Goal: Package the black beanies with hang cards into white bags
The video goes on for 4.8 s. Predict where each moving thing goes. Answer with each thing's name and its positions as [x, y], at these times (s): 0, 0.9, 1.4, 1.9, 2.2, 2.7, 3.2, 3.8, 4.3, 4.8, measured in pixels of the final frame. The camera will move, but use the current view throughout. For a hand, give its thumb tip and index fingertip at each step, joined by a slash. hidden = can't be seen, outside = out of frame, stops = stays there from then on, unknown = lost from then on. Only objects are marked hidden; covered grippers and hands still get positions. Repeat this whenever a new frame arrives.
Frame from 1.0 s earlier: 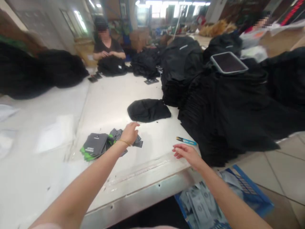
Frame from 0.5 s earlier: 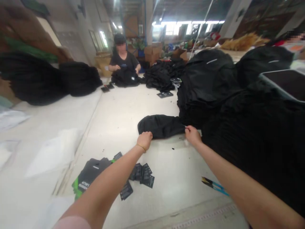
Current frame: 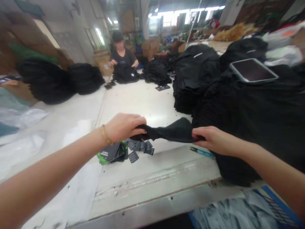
black beanie: [169, 132] outside [138, 212] [137, 211] [146, 209] [155, 202] [157, 203] [141, 215] [135, 213] [150, 195]
left hand: [147, 129]/[143, 125] outside [102, 199]/[102, 201] [100, 187]/[100, 188] [143, 186]/[147, 184] [143, 209]/[141, 202] [143, 188]/[146, 188] [143, 197]/[137, 186] [129, 187]/[126, 172] [106, 148]/[98, 142]
right hand: [198, 129]/[202, 128] outside [175, 181]/[177, 169] [156, 199]/[152, 182] outside/[116, 225] [165, 203]/[161, 199] [168, 206]/[165, 196] [153, 211]/[154, 204] [143, 203]/[145, 191] [155, 189]/[159, 182]

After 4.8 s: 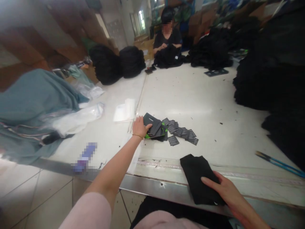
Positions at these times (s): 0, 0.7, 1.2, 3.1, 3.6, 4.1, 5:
black beanie: [200, 178] [204, 177] [207, 176] hidden [191, 193] hidden hidden
black and green hang card: [152, 124] [177, 153] [201, 182] hidden [193, 206] hidden hidden
small dark tag: hidden [173, 141] hidden hidden [193, 199] hidden hidden
white plastic bag: [133, 156] [133, 156] [133, 156] [158, 172] [169, 164] [181, 175] [179, 189]
left hand: [150, 124]/[144, 118] [174, 145]/[176, 142] [192, 171]/[195, 161] [170, 180]/[170, 170] [170, 186]/[182, 166] [192, 207]/[211, 199] [197, 163]/[197, 163]

